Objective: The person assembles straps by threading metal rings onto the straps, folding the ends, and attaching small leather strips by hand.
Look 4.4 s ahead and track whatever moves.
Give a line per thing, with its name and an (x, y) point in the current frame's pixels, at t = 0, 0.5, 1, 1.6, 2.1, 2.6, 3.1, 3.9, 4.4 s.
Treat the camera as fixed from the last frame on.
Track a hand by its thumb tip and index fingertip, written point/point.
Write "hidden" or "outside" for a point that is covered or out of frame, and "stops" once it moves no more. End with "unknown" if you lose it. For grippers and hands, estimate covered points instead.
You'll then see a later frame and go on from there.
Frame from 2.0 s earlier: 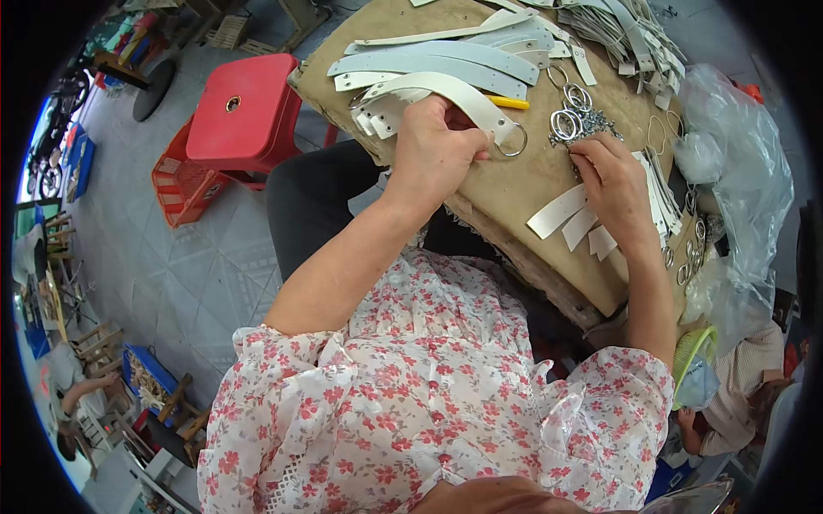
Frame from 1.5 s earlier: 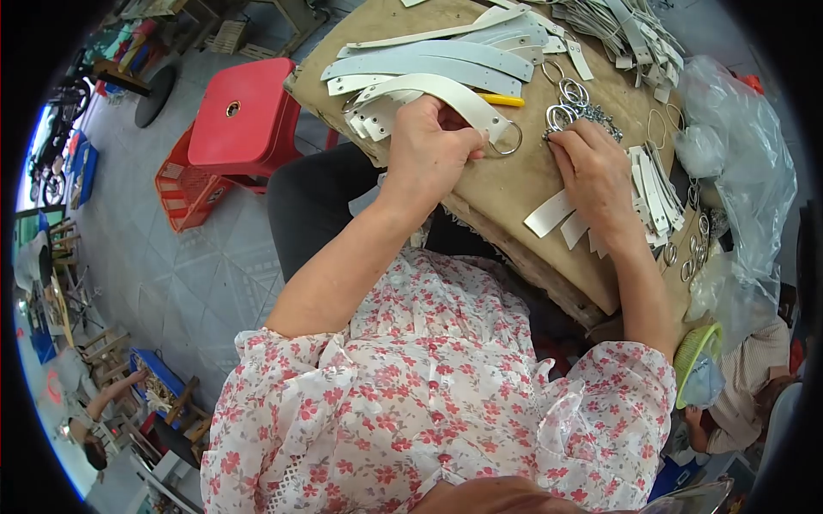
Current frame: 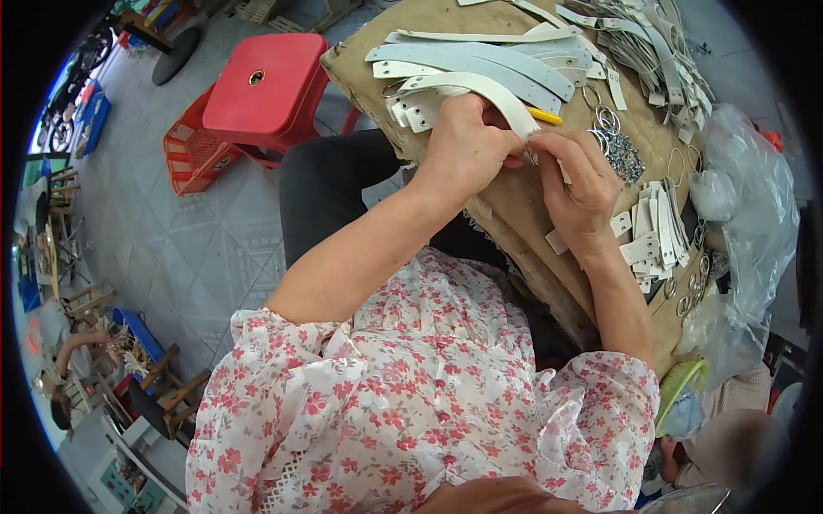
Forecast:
long white strap with metal rings: (473, 82) (474, 81) (471, 79) (471, 83) (485, 93) (480, 95) (482, 97) (505, 101) (493, 111)
left hand: (525, 137)/(527, 121) (524, 135)/(526, 119) (525, 133)/(525, 116) (515, 135)/(518, 116) (527, 144)/(534, 129) (530, 146)/(535, 145) (527, 150)/(523, 157) (469, 76)/(475, 58) (432, 104)/(416, 70)
right hand: (545, 145)/(539, 137) (544, 147)/(540, 138) (544, 153)/(537, 144) (536, 160)/(522, 147) (542, 140)/(541, 136) (546, 145)/(542, 139) (545, 146)/(546, 141) (574, 132)/(565, 126) (566, 134)/(565, 123)

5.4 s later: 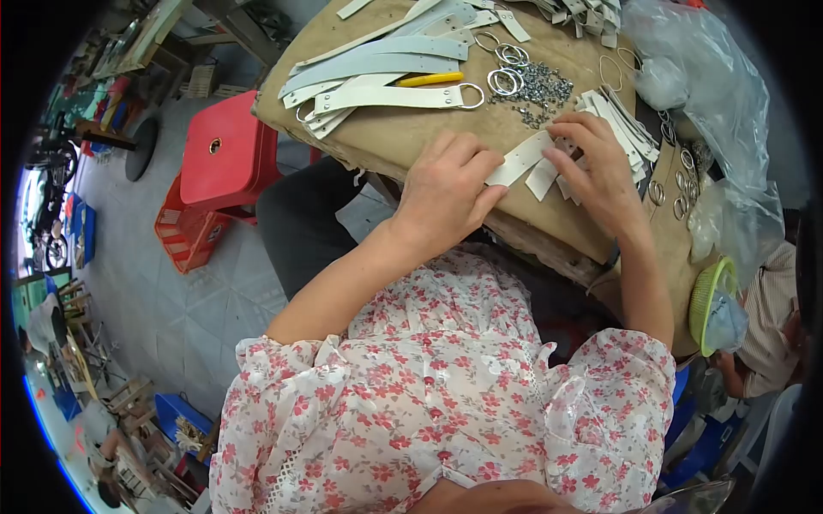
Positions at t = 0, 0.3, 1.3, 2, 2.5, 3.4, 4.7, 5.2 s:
short white leather strip: (519, 159) (510, 153) (462, 142) (403, 212) (447, 166) stops
short white leather strip: hidden hidden (522, 111) (547, 77) hidden hidden hidden hidden
left hand: (498, 187)/(499, 164) (493, 178)/(492, 151) (455, 140)/(457, 114) (449, 120)/(462, 122) (447, 143)/(450, 135) stops
right hand: (556, 149)/(558, 133) (545, 143)/(550, 131) (496, 109)/(483, 84) (544, 88)/(529, 68) (565, 114)/(563, 103) (576, 127)/(573, 120) (554, 113)/(555, 107) (549, 112)/(554, 107)

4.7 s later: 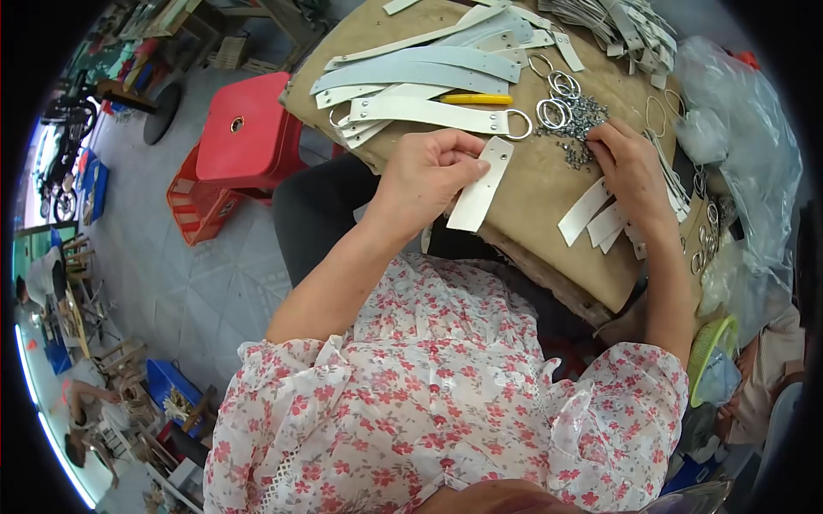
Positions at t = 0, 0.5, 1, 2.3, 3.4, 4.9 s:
left hand: (486, 163)/(490, 155) (489, 164)/(491, 151) (489, 166)/(492, 155) (489, 163)/(493, 150) (487, 167)/(492, 154) (497, 145)/(501, 140)
right hand: (596, 142)/(597, 137) (591, 141)/(597, 137) (513, 158)/(518, 150) (506, 156)/(510, 147) (508, 166)/(514, 158) (521, 158)/(509, 134)

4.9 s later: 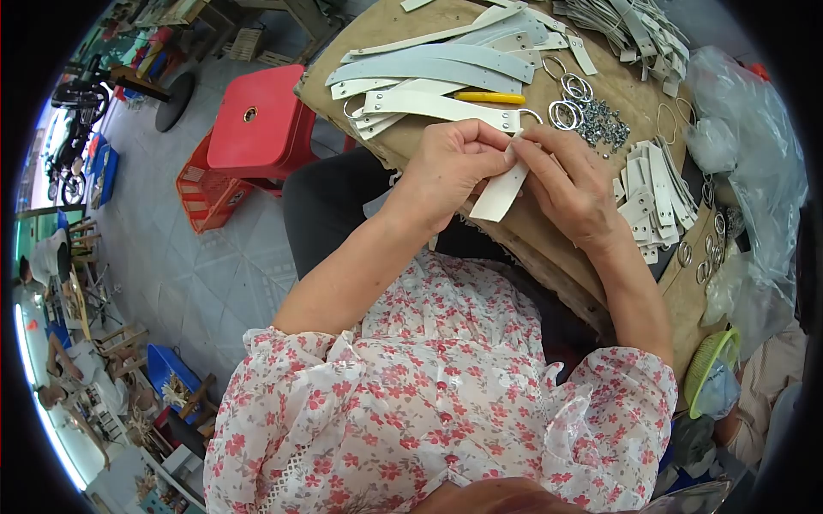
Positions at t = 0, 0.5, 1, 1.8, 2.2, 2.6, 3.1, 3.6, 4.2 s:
long white strap with metal rings: (441, 107) (433, 104) (433, 101) (433, 118) (433, 119) (430, 120) (417, 114) stops
short white leather strip: (502, 188) (575, 124) (585, 106) (552, 113) (550, 116) (547, 117) (537, 98) stops
left hand: (512, 152)/(515, 147) (505, 142)/(515, 129) (505, 138)/(523, 123) (515, 162)/(518, 146) (518, 159)/(521, 143) (522, 152)/(527, 135) (523, 132)/(524, 127) (519, 130)/(520, 130) (526, 128)/(538, 117)
right hand: (534, 166)/(524, 142) (553, 135)/(547, 119) (559, 121)/(553, 114) (546, 135)/(535, 131) (542, 138)/(531, 133) (544, 142)/(543, 152) (554, 144)/(565, 118) (541, 151)/(538, 130) (552, 156)/(536, 138)

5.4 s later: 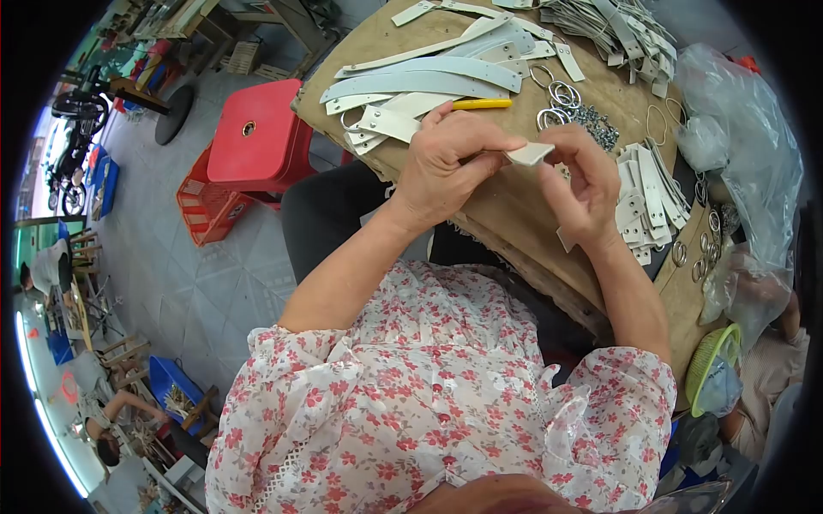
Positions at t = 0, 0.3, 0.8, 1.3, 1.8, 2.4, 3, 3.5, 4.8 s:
long white strap with metal rings: (409, 130) (404, 127) (406, 128) (398, 128) (404, 128) (404, 130) (412, 133) (414, 132) (428, 139)
short white leather strip: (530, 154) (521, 183) (520, 190) (516, 121) (518, 131) (517, 137) (522, 152) (519, 155) (506, 196)
left hand: (503, 160)/(517, 150) (489, 160)/(509, 161) (490, 164)/(503, 162) (500, 151)/(505, 140) (506, 165)/(507, 151) (498, 157)/(503, 151) (498, 171)/(503, 160) (495, 163)/(502, 154) (486, 181)/(491, 164)
right hand: (541, 159)/(538, 149) (532, 140)/(522, 168) (520, 158)/(518, 173) (528, 156)/(531, 140) (526, 162)/(526, 153) (525, 170)/(526, 160) (520, 165)/(528, 159) (519, 169)/(519, 155) (530, 191)/(522, 178)

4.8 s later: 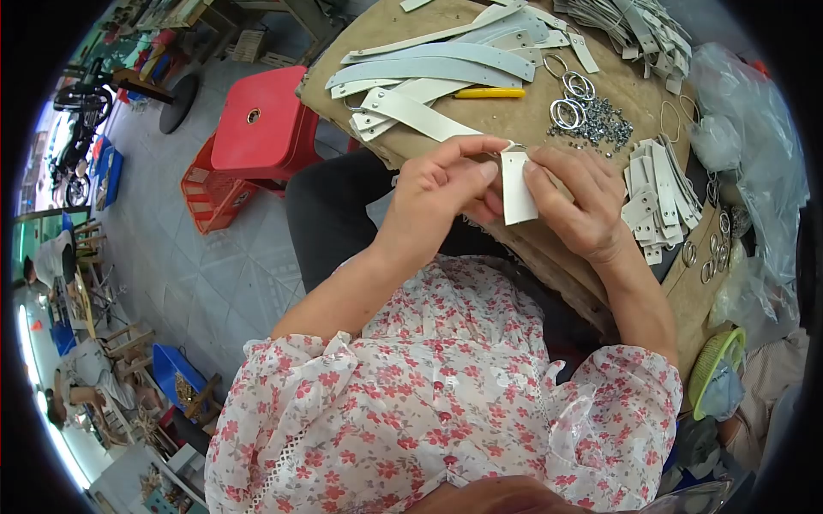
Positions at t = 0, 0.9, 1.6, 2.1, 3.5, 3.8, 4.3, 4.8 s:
long white strap with metal rings: (436, 126) (428, 107) (440, 112) (441, 118) (424, 118) (424, 119) (424, 123) (429, 130)
short white leather strip: (517, 188) (502, 183) (496, 184) (489, 198) (527, 122) (529, 120) (521, 125) (527, 144)
left hand: (497, 171)/(502, 153) (500, 167)/(496, 141) (490, 163)/(494, 140) (490, 181)/(500, 157) (503, 148)/(508, 130) (508, 146)/(510, 135) (503, 153)/(510, 146) (498, 163)/(507, 149)
right hand: (542, 183)/(535, 169) (527, 167)/(521, 160) (527, 159)/(516, 138) (537, 177)/(520, 158) (536, 149)/(538, 120) (537, 154)/(536, 135) (542, 159)/(539, 147) (540, 162)/(537, 155)

